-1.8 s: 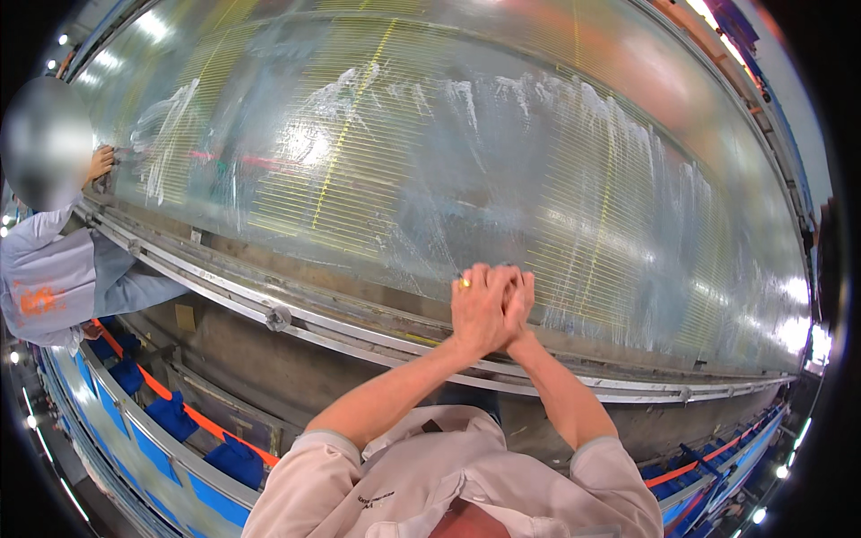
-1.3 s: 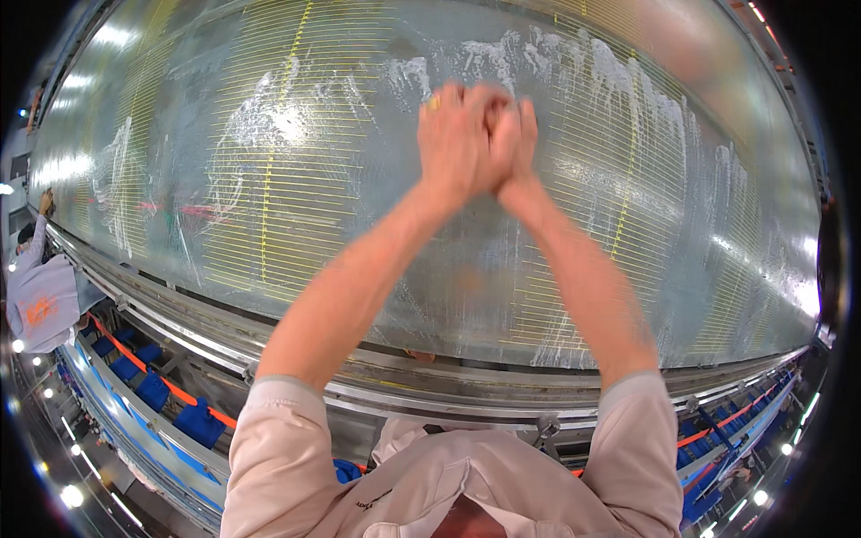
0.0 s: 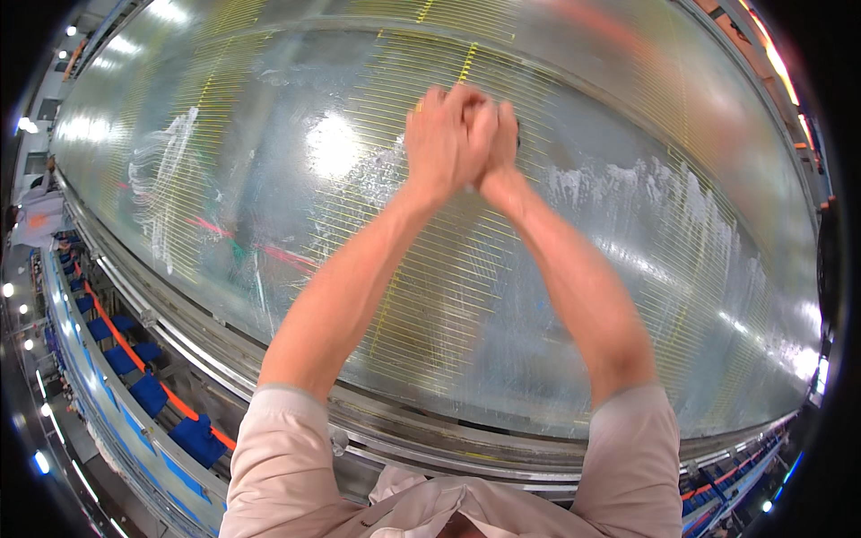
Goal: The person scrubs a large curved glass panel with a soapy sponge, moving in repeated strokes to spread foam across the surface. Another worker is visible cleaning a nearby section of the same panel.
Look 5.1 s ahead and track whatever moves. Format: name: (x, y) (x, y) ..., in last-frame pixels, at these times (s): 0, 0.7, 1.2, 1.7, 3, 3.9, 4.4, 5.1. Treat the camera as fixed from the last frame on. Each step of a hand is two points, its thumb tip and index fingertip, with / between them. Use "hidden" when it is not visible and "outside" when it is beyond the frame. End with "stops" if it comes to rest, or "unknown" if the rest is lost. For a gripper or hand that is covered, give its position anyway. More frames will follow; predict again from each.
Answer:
dark scrubbing sponge: (487, 132) (428, 379) (428, 170) (422, 144) (426, 191) (358, 114) (347, 251) (385, 163)
left hand: (490, 115)/(478, 105) (432, 381)/(425, 359) (435, 158)/(429, 142) (428, 128)/(421, 117) (432, 179)/(427, 166) (354, 95)/(354, 89) (341, 244)/(338, 228) (388, 151)/(387, 137)
right hand: (441, 135)/(448, 128) (385, 369)/(395, 347) (394, 172)/(402, 164) (393, 144)/(402, 141) (398, 180)/(408, 177) (330, 124)/(339, 117) (318, 244)/(328, 235) (361, 164)/(371, 160)

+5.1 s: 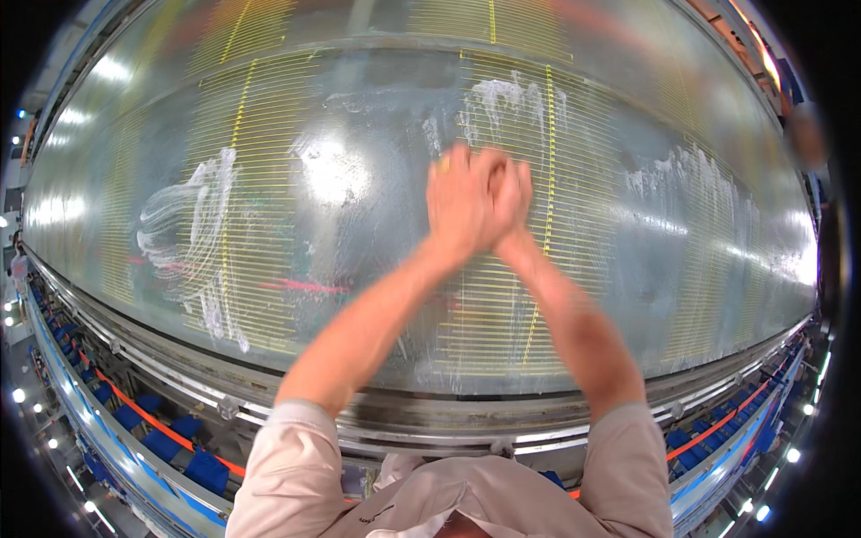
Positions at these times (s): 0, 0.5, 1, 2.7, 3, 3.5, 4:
dark scrubbing sponge: (495, 186) (498, 130) (496, 363) (432, 152) (425, 95) (455, 370) (428, 158)
left hand: (511, 176)/(501, 162) (513, 119)/(500, 109) (509, 370)/(504, 357) (441, 146)/(429, 133) (426, 77)/(415, 72) (465, 377)/(457, 363) (432, 144)/(420, 134)
right hand: (460, 188)/(467, 183) (463, 128)/(470, 126) (456, 355)/(468, 331) (401, 171)/(406, 166) (397, 110)/(403, 107) (420, 364)/(426, 352) (397, 171)/(403, 168)

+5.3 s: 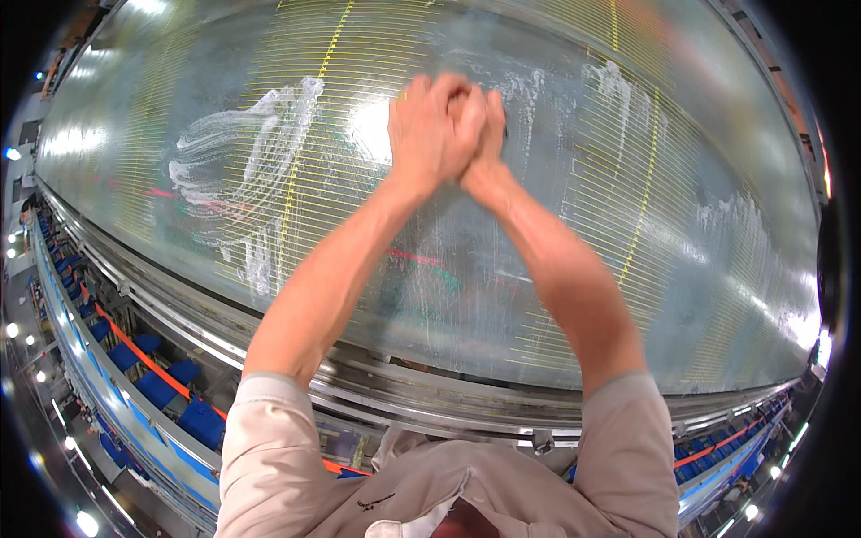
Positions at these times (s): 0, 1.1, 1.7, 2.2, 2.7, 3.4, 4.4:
dark scrubbing sponge: (472, 121) (513, 273) (503, 155) (447, 333) (425, 82) (423, 335) (410, 200)
left hand: (475, 104)/(464, 90) (529, 273)/(524, 249) (521, 144)/(507, 131) (449, 347)/(445, 322) (425, 64)/(417, 58) (424, 348)/(418, 323) (408, 202)/(396, 176)
right hand: (443, 116)/(447, 119) (479, 258)/(487, 260) (467, 134)/(466, 137) (405, 334)/(412, 309) (379, 83)/(380, 80) (390, 327)/(400, 322) (374, 207)/(386, 191)

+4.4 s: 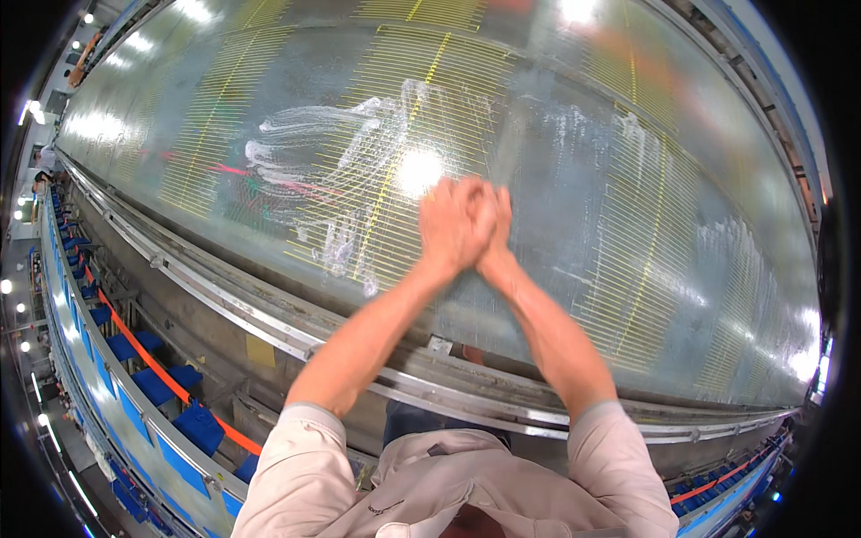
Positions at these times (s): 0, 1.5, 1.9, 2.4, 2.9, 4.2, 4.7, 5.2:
dark scrubbing sponge: (480, 210) (477, 307) (447, 235) (450, 79) (434, 305) (437, 284) (475, 118) (461, 144)
left hand: (487, 206)/(476, 185) (484, 312)/(481, 290) (453, 231)/(446, 210) (457, 63)/(448, 59) (436, 309)/(434, 283) (443, 285)/(442, 262) (481, 99)/(475, 96) (469, 124)/(461, 121)
right hand: (444, 216)/(453, 204) (441, 300)/(456, 290) (411, 234)/(421, 215) (425, 75)/(423, 75) (406, 295)/(415, 284) (413, 275)/(422, 269) (452, 119)/(457, 117) (432, 131)/(445, 124)

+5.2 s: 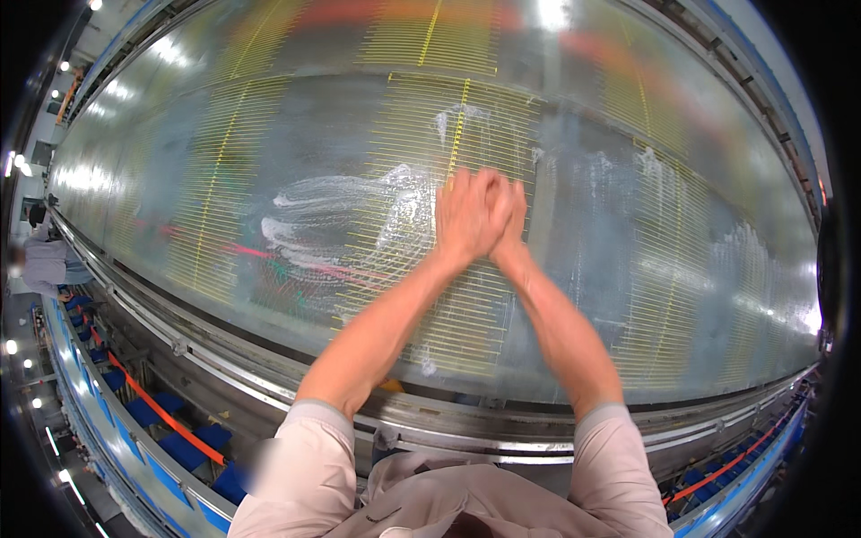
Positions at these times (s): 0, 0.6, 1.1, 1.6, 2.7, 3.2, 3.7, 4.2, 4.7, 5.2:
dark scrubbing sponge: (494, 203) (494, 308) (517, 115) (446, 343) (452, 206) (451, 340) (482, 107) (435, 321) (405, 255) (380, 146)
left hand: (506, 189)/(494, 181) (506, 309)/(501, 289) (527, 101)/(519, 96) (451, 348)/(445, 327) (459, 194)/(451, 182) (461, 343)/(456, 318) (493, 89)/(483, 84) (445, 321)/(438, 298) (412, 251)/(405, 231) (380, 132)/(379, 124)
right hand: (460, 189)/(469, 178) (475, 300)/(476, 285) (499, 104)/(494, 114) (415, 338)/(422, 329) (421, 207)/(431, 201) (424, 324)/(429, 314) (460, 96)/(455, 95) (407, 310)/(416, 303) (381, 256)/(385, 250) (346, 148)/(350, 147)

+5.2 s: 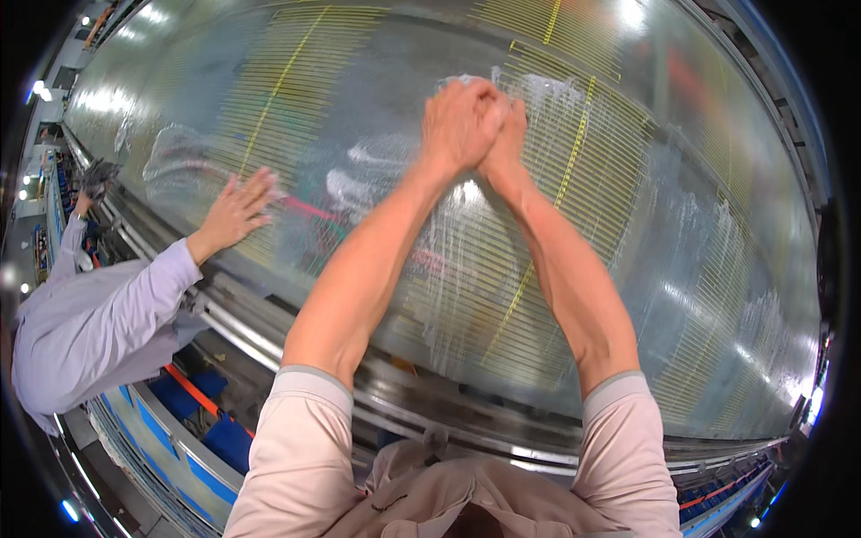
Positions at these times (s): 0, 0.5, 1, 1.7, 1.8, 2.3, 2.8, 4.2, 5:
dark scrubbing sponge: (490, 118) (439, 338) (427, 98) (408, 303) (400, 321) (398, 145) (413, 179) (487, 268) (572, 110)
left hand: (499, 105)/(493, 94) (449, 348)/(445, 320) (428, 82)/(425, 72) (413, 312)/(408, 281) (402, 334)/(398, 305) (401, 136)/(397, 114) (412, 177)/(406, 152) (504, 265)/(505, 242) (588, 103)/(580, 92)
right hand: (447, 110)/(449, 108) (407, 324)/(412, 313) (397, 106)/(402, 99) (378, 296)/(383, 287) (373, 315)/(379, 307) (371, 149)/(377, 145) (376, 181)/(381, 172) (460, 241)/(471, 234) (544, 105)/(549, 108)

